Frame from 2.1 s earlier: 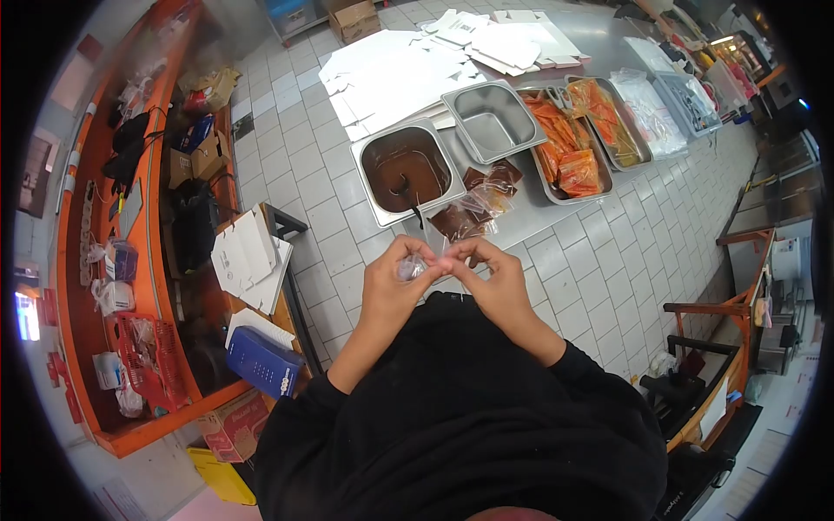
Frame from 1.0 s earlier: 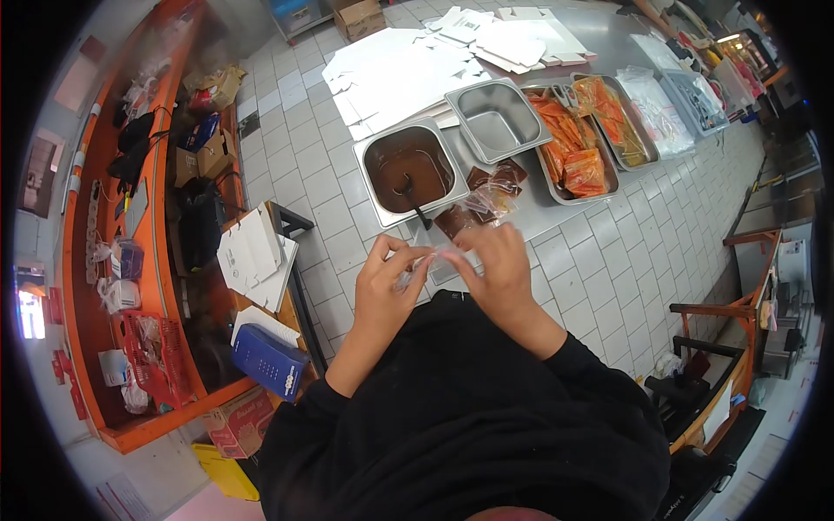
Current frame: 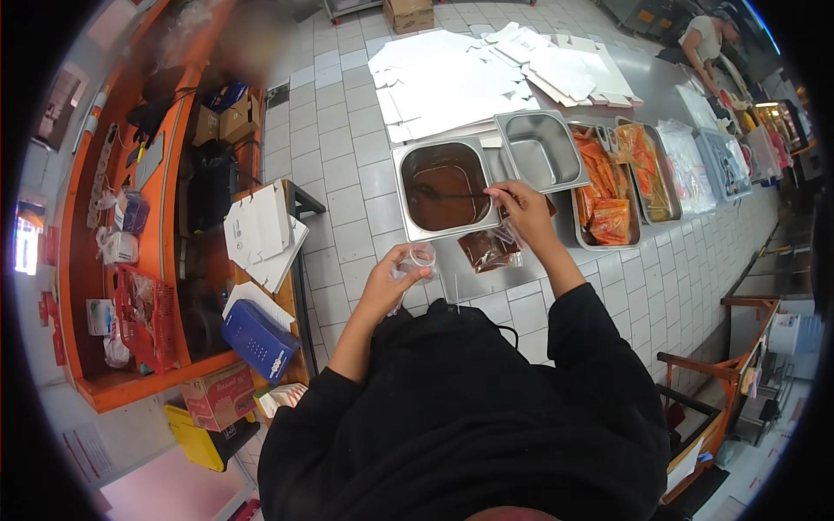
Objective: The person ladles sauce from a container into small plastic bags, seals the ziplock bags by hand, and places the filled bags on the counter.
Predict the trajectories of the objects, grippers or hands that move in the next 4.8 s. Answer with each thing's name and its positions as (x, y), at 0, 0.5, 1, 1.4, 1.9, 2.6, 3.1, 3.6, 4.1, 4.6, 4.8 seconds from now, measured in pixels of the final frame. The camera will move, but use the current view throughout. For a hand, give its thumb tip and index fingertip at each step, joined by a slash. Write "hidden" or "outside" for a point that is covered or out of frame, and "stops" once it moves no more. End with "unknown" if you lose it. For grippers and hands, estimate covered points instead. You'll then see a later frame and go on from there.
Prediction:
black ladle: (456, 195) (465, 213) (477, 195) (476, 202) (460, 212) stops
bundle of empty clear plastic bags: (400, 270) (382, 258) (398, 220) (399, 212) (406, 232) (419, 282) (403, 301) (444, 302) (448, 303) (417, 297) (424, 298)
small clear ziplock bag: (421, 258) (402, 250) (422, 210) (425, 200) (437, 210) (447, 250) (445, 300) (464, 300) (552, 211) stops
small clear ziplock bag: hidden hidden hidden hidden hidden hidden hidden hidden (463, 293) (476, 266) (457, 265)
left hand: (428, 271)/(424, 249) (416, 259)/(404, 231) (432, 216)/(419, 194) (438, 208)/(424, 184) (446, 232)/(430, 196) (441, 278)/(438, 242) (443, 305)/(430, 299) (476, 308)/(472, 292) (462, 277)/(452, 270) (457, 298)/(450, 292) (462, 300)/(450, 292)
right hand: (495, 191)/(492, 191) (523, 198)/(511, 208) (557, 201)/(541, 200) (544, 229)/(538, 223) (471, 213)/(463, 205) (482, 264)/(486, 259) (484, 325)/(492, 319) (499, 319)/(507, 310) (471, 304)/(474, 294) (499, 283)/(515, 271) (466, 299)/(471, 290)

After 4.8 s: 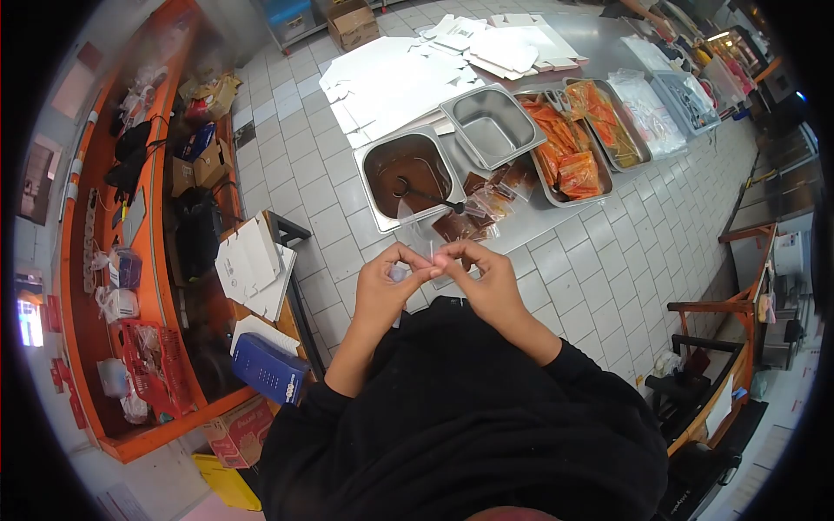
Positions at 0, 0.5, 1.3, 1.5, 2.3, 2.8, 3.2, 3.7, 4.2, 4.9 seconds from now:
black ladle: (425, 195) (425, 195) (425, 195) (425, 195) (437, 196) (438, 180) (431, 169) (439, 162) (420, 192) (420, 192)
bundle of empty clear plastic bags: (399, 275) (398, 316) (418, 284) (408, 288) (380, 254) (368, 229) (368, 206) (364, 201) (366, 252) (386, 261)
small clear ziplock bag: (424, 237) (450, 256) (432, 277) (428, 279) (397, 239) (385, 216) (390, 186) (385, 182) (406, 208) (440, 247)
left hand: (436, 269)/(423, 265) (418, 263)/(429, 263) (432, 285)/(424, 261) (434, 296)/(428, 267) (408, 254)/(395, 231) (394, 227)/(377, 210) (398, 196)/(378, 181) (395, 191)/(378, 175) (399, 221)/(389, 192) (427, 252)/(420, 245)
right hand: (438, 267)/(443, 258) (464, 242)/(453, 239) (444, 293)/(443, 276) (440, 253)/(459, 230) (464, 172)/(457, 180) (494, 161)/(482, 169) (499, 173)/(489, 169) (494, 175)/(484, 170) (422, 197)/(414, 201) (463, 239)/(466, 229)

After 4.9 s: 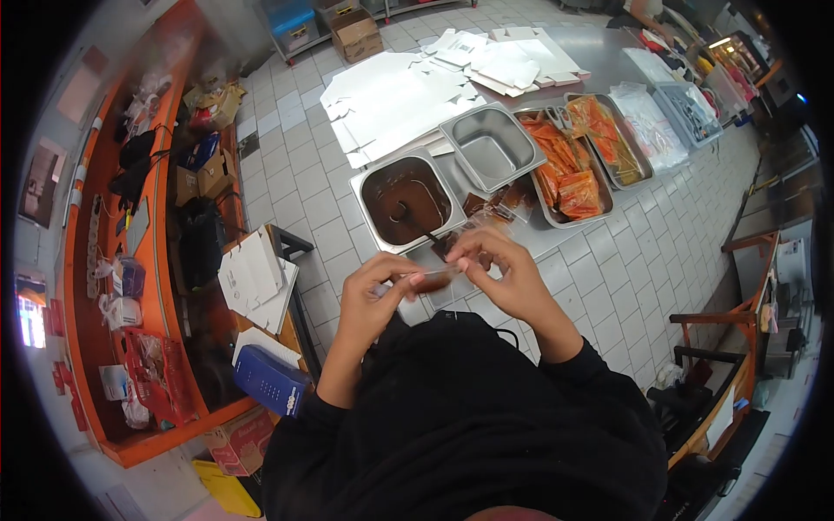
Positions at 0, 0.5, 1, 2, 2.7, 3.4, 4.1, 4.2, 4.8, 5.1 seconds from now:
black ladle: (418, 225) (418, 225) (418, 225) (418, 225) (418, 225) (418, 225) (418, 225) (418, 225) (418, 225) (395, 206)
bundle of empty clear plastic bags: (382, 290) (402, 307) (431, 316) (439, 317) (406, 300) (391, 312) (396, 298) (390, 302) (358, 294) (373, 276)
small clear ziplock bag: (434, 279) (453, 305) (463, 313) (495, 218) (495, 218) hidden hidden hidden hidden hidden
small clear ziplock bag: hidden hidden hidden (467, 272) (446, 283) (425, 296) (416, 275) (409, 287) (378, 279) (391, 267)
left hand: (421, 282)/(415, 274) (438, 300)/(433, 298) (459, 313)/(454, 304) (439, 312)/(441, 293) (438, 301)/(431, 298) (421, 298)/(418, 294) (405, 301)/(402, 280) (401, 297)/(396, 284) (392, 292)/(380, 265) (397, 275)/(382, 255)
right hand: (457, 270)/(460, 261) (477, 302)/(487, 297) (476, 313)/(479, 304) (484, 271)/(476, 272) (466, 277)/(457, 280) (439, 292)/(429, 291) (427, 266)/(433, 248) (421, 290)/(417, 276) (434, 235)/(454, 210) (431, 234)/(435, 218)

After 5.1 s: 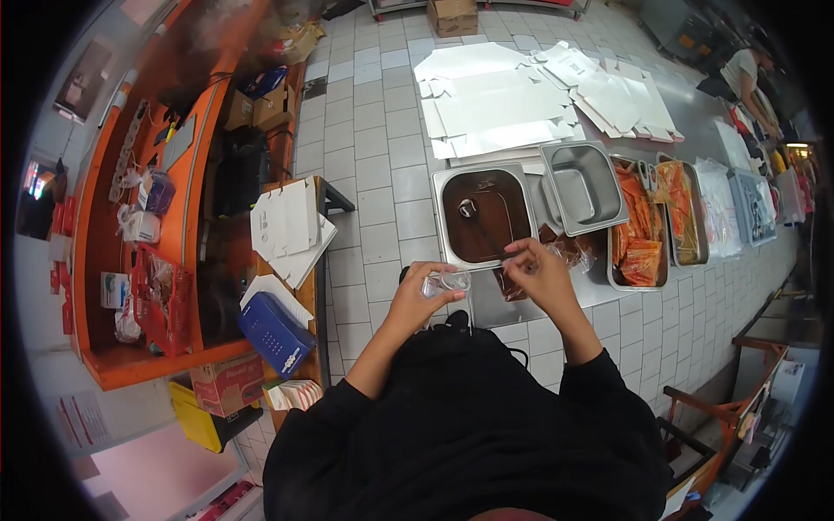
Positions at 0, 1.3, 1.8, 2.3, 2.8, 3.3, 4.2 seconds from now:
black ladle: (490, 232) (519, 232) (528, 231) (501, 248) stops
bundle of empty clear plastic bags: (431, 285) (432, 240) (438, 231) (443, 275) (460, 301) (483, 352) (479, 361)
small clear ziplock bag: (453, 281) (460, 233) (468, 224) (480, 259) (507, 310) (526, 343) (512, 373)
left hand: (457, 292)/(448, 266) (469, 248)/(453, 224) (477, 237)/(463, 213) (485, 281)/(477, 241) (496, 300)/(494, 261) (511, 361)/(514, 338) (508, 368)/(510, 359)
right hand: (507, 264)/(514, 248) (597, 247)/(580, 245) (583, 273)/(576, 266) (506, 258)/(490, 259) (520, 325)/(532, 326) (547, 358)/(552, 347) (523, 379)/(528, 375)

